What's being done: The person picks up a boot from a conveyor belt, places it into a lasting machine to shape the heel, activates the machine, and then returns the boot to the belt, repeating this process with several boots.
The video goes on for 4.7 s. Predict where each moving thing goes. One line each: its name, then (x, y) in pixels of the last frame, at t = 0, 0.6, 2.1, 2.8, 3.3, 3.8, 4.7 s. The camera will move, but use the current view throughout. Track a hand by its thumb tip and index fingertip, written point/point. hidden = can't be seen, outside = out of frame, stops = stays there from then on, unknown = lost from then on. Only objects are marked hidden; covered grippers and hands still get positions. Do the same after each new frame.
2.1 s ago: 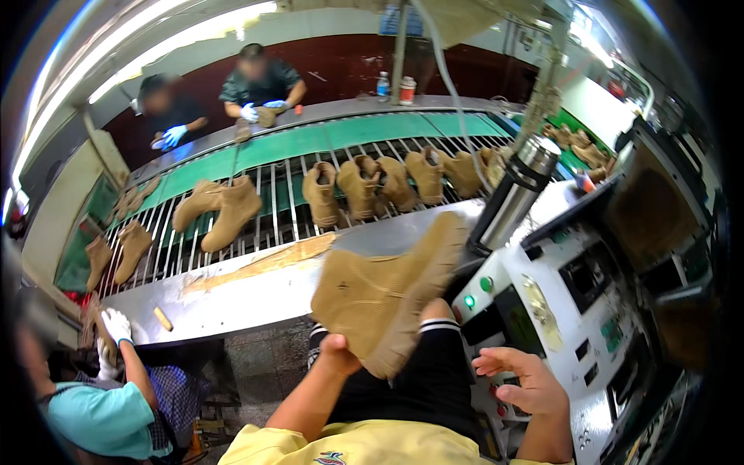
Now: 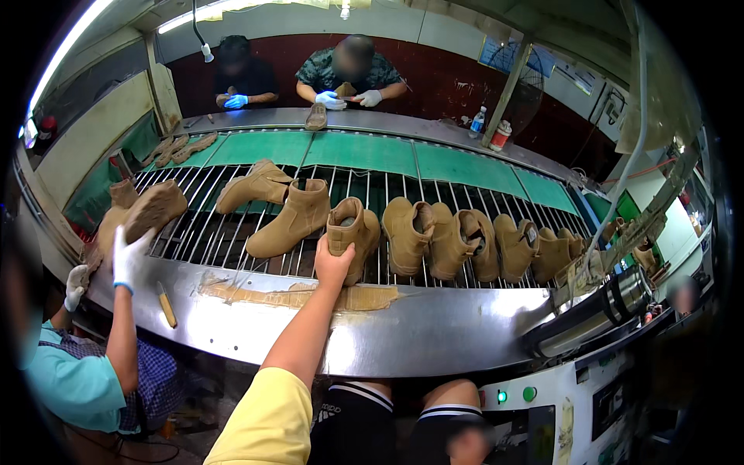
tan suede boot: (351, 236) (348, 232) (368, 233) stops
tan suede boot: (145, 215) (145, 215) (209, 218) (261, 376) outside outside hidden
left hand: (351, 248)/(333, 234) (350, 243)/(333, 230) (213, 210)/(205, 240) (221, 376)/(293, 384) (359, 414)/(381, 415) (460, 409)/(457, 402) outside
right hand: (460, 437)/(463, 441) (452, 431)/(457, 436) (326, 343)/(329, 321) (347, 328)/(327, 322) (495, 427)/(481, 422) outside/(448, 456) outside

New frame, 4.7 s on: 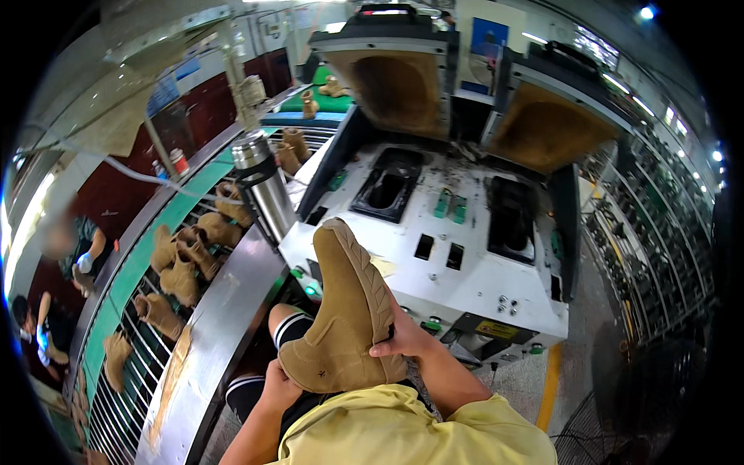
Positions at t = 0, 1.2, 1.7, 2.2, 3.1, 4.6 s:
tan suede boot: (346, 320) (519, 200) (520, 204) (519, 202) (508, 219) hidden
tan suede boot: (163, 248) (163, 248) (163, 248) (163, 248) (163, 248) (196, 310)
left hand: (314, 370)/(312, 351) (269, 369)/(272, 372) (270, 371)/(272, 374) (321, 346)/(322, 345) (260, 302)/(264, 304) (127, 322)/(125, 326)
right hand: (368, 353)/(373, 274) (517, 187)/(541, 168) (515, 197)/(544, 178) (532, 240)/(540, 229) (329, 330)/(336, 331) (210, 297)/(194, 302)

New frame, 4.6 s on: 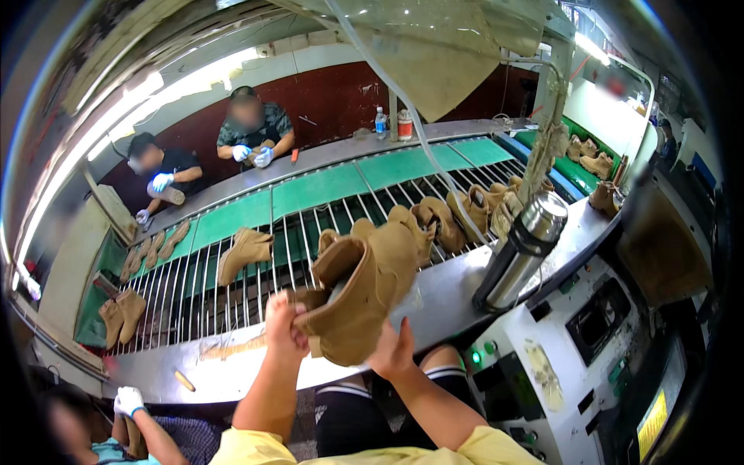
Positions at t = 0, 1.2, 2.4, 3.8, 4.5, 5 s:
tan suede boot: (358, 291) (527, 370) (612, 314) hidden hidden hidden
tan suede boot: hidden hidden hidden (260, 252) (288, 287) (393, 404)
left hand: (301, 303)/(297, 308) (447, 369)/(449, 365) (379, 340)/(380, 342) (289, 253)/(280, 264) (253, 274)/(251, 288) (362, 377)/(347, 375)
right hand: (408, 324)/(382, 309) (543, 379)/(582, 345) (608, 310)/(625, 304) (384, 340)/(388, 340) (375, 333)/(377, 335) (421, 402)/(398, 398)

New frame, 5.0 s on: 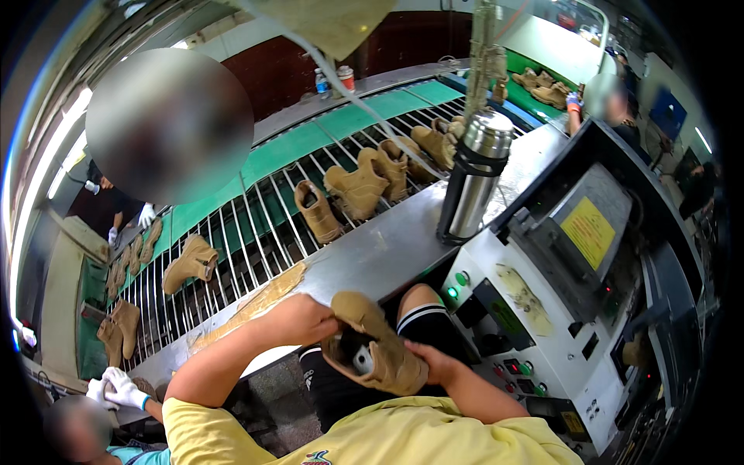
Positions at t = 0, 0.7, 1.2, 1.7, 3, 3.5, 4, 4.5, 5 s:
tan suede boot: (634, 351) (634, 351) (634, 351) (642, 329) (288, 263) (290, 216) (308, 208) stops
tan suede boot: (374, 346) (387, 276) (380, 272) (376, 269) (389, 272) (393, 280) (407, 297) (527, 366) (658, 344)
left hand: (335, 322)/(322, 323) (345, 289)/(344, 280) (340, 295)/(346, 272) (323, 286)/(322, 281) (277, 290)/(281, 277) (296, 229)/(282, 225) (369, 313)/(369, 274) (443, 357)/(459, 350) (346, 280)/(348, 282)
right hand: (404, 340)/(381, 341) (419, 306)/(426, 291) (614, 363)/(626, 360) (634, 332)/(655, 332) (401, 289)/(415, 254) (406, 292)/(425, 264) (447, 311)/(419, 306) (536, 414)/(560, 363) (661, 351)/(679, 340)

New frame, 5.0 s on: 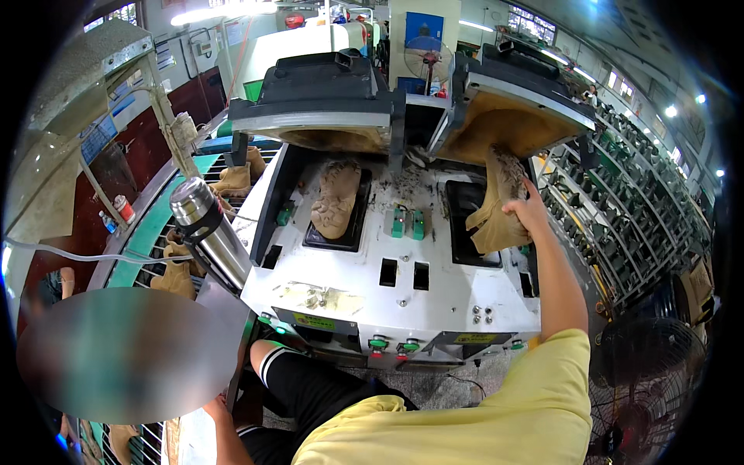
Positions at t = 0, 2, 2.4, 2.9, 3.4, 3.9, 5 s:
tan suede boot: (336, 199) (343, 195) (363, 186) (242, 285) (143, 414) (137, 386) (141, 383)
tan suede boot: (123, 443) (123, 443) (123, 443) (123, 443) (123, 443) (123, 443) (156, 458)
left hand: (208, 386)/(211, 386) (204, 443)/(207, 441) (206, 427)/(210, 425) (213, 358)/(225, 323) (149, 430)/(148, 424) (159, 396)/(145, 401) (117, 454)/(124, 462)
right hand: (508, 209)/(522, 182) (315, 199)/(346, 166) (338, 161)/(366, 138) (257, 329)/(271, 267) (227, 400)/(208, 384) (211, 402)/(204, 398) (187, 437)/(199, 460)

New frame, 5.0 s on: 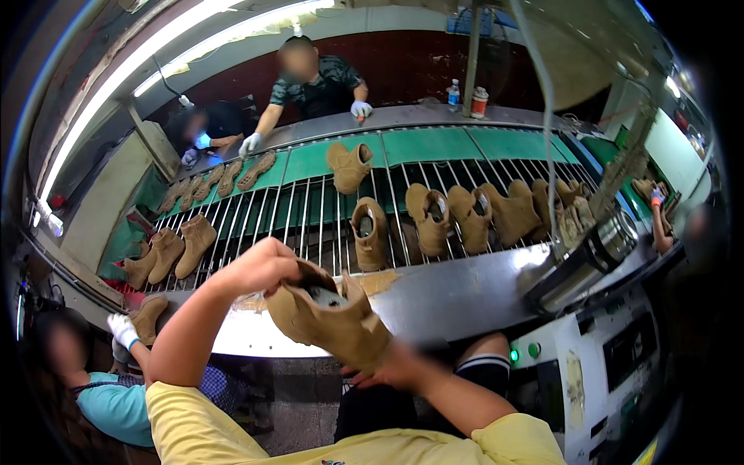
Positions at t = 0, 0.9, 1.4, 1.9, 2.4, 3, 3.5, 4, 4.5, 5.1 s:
tan suede boot: hidden hidden hidden hidden (639, 454) (634, 453) hidden (599, 436) (309, 260) (322, 229)
tan suede boot: (329, 316) (528, 375) (650, 355) (632, 344) (637, 345) (631, 340) hidden hidden hidden hidden
left hand: (296, 271)/(291, 283) (480, 368)/(503, 356) (401, 307)/(404, 308) (395, 308)/(397, 309) (415, 309)/(417, 308) (467, 342)/(472, 345) (406, 354)/(411, 355) (480, 423)/(506, 390) (294, 282)/(298, 270) (328, 247)/(308, 236)
right hand: (376, 333)/(350, 350) (556, 409)/(563, 363) (658, 349)/(675, 350) (640, 336)/(650, 344) (636, 352)/(647, 354) unknown

